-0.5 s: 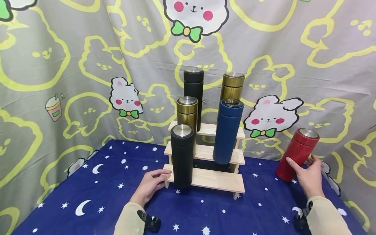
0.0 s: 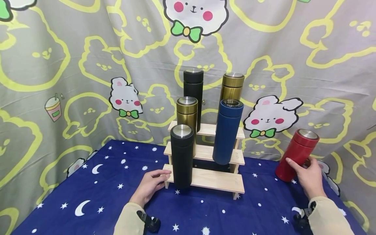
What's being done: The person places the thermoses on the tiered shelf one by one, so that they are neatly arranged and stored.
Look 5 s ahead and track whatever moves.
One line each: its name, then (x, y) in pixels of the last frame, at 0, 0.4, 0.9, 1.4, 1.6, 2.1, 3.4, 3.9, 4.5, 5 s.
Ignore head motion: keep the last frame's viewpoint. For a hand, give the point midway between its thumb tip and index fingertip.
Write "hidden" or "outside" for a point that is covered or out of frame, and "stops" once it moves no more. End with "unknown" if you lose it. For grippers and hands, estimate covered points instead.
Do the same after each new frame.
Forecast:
red thermos with silver top: (297, 155) (295, 156) (288, 160) (284, 166) (282, 167) (278, 170) (274, 175) (273, 177) (269, 177) (262, 174)
right hand: (299, 158) (298, 158) (292, 161) (287, 166) (284, 167) (281, 170) (277, 174) (276, 177) (269, 177) (263, 174)

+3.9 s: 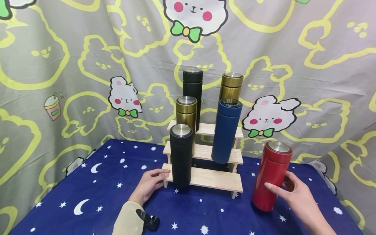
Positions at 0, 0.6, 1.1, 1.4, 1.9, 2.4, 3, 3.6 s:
red thermos with silver top: (271, 176) (267, 176) (260, 173) (253, 172) (239, 168) (231, 162) (228, 160) (225, 160)
right hand: (274, 176) (267, 176) (261, 173) (254, 171) (239, 168) (231, 163) (227, 162) (226, 163)

